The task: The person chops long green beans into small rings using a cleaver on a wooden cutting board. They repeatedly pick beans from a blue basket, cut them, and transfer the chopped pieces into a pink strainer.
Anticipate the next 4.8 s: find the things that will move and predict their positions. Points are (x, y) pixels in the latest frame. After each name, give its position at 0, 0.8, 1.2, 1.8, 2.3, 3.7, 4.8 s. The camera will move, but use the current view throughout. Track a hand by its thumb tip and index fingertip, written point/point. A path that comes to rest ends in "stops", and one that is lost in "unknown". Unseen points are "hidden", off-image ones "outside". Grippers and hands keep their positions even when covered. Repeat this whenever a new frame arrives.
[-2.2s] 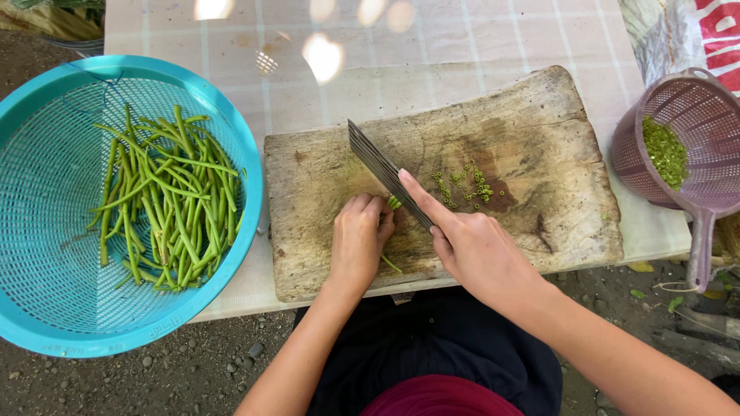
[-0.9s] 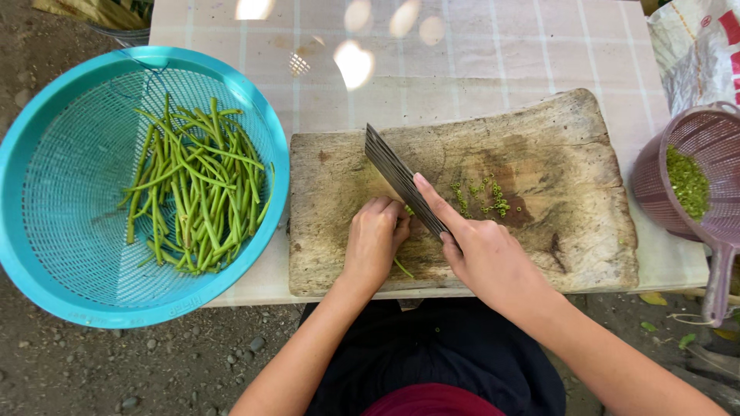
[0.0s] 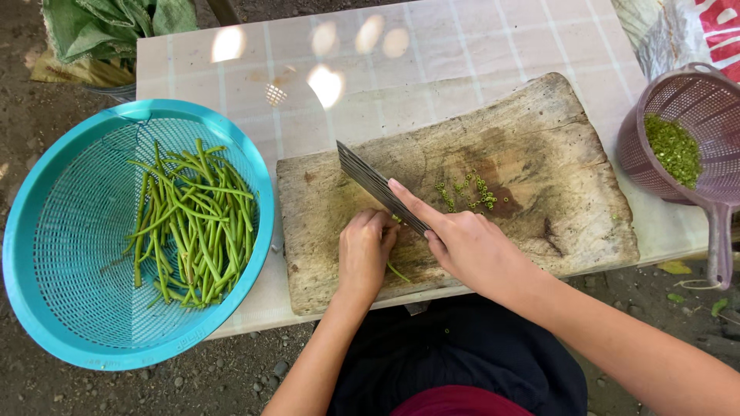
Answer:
cleaver: (379, 188) (383, 204) (425, 175) (395, 192) (386, 192) (391, 188) (419, 178)
small bunch of green beans: (394, 221) (394, 235) (396, 219) (398, 220) (396, 219) (398, 224) (413, 212)
left hand: (395, 230)/(390, 225) (395, 230)/(392, 223) (394, 232)/(393, 225) (394, 225)/(384, 209) (391, 225)/(380, 208) (402, 228)/(388, 215) (409, 218)/(401, 204)
right hand: (430, 241)/(397, 179) (429, 255)/(396, 200) (459, 232)/(445, 170) (440, 250)/(412, 180) (433, 250)/(408, 187) (434, 248)/(418, 187) (457, 232)/(441, 167)

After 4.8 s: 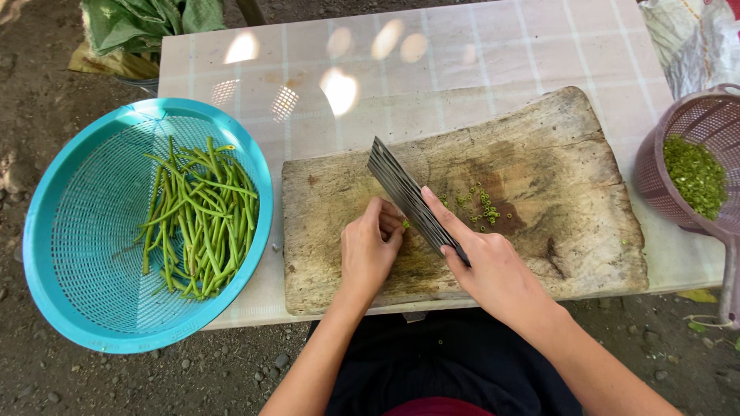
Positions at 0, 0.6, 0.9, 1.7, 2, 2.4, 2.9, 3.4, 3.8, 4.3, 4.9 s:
cleaver: (407, 194) (389, 196) (387, 197) (383, 194) (386, 200) (388, 197) (388, 200) (387, 203) (386, 202) (415, 189) (464, 199)
small bunch of green beans: (404, 225) (400, 224) hidden hidden hidden (391, 229) (392, 229) (393, 229) (389, 228) (377, 232) (358, 240)
pile of chopped bean rings: (472, 206) (472, 206) (472, 206) (472, 206) (472, 206) (472, 206) (472, 206) (472, 206) (472, 206) (459, 205) (493, 204)
left hand: (400, 231)/(392, 217) (389, 220)/(383, 206) (392, 221)/(384, 205) (393, 224)/(383, 208) (393, 225)/(382, 208) (393, 227)/(383, 208) (395, 229)/(384, 212) (393, 232)/(381, 214) (385, 238)/(376, 217) (372, 238)/(359, 212) (354, 248)/(330, 223)
right hand: (443, 251)/(428, 185) (428, 254)/(408, 189) (427, 258)/(405, 192) (421, 258)/(402, 191) (425, 267)/(405, 197) (424, 258)/(409, 195) (425, 263)/(406, 191) (423, 267)/(407, 199) (420, 266)/(405, 201) (445, 251)/(436, 187) (482, 258)/(488, 190)

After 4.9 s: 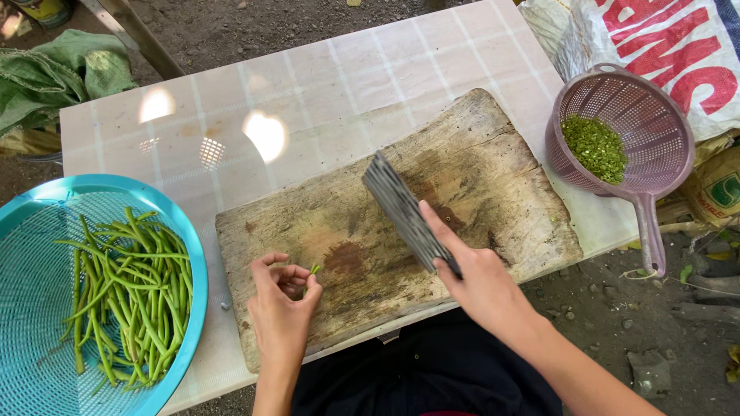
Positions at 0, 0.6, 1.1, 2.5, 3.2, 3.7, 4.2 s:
cleaver: (405, 211) (368, 210) (443, 178) (422, 192) (418, 189) stops
small bunch of green beans: (313, 270) (323, 269) (340, 259) hidden hidden hidden hidden
pile of chopped bean rings: (423, 213) (458, 203) stops
left hand: (312, 279)/(282, 259) (321, 279)/(293, 258) (336, 268)/(315, 246) (416, 223)/(407, 199) stops
right hand: (432, 263)/(424, 200) (398, 258)/(388, 197) (463, 231)/(465, 168) (461, 250)/(443, 184) (453, 246)/(438, 180) (450, 252)/(437, 187) (447, 248)/(435, 183)

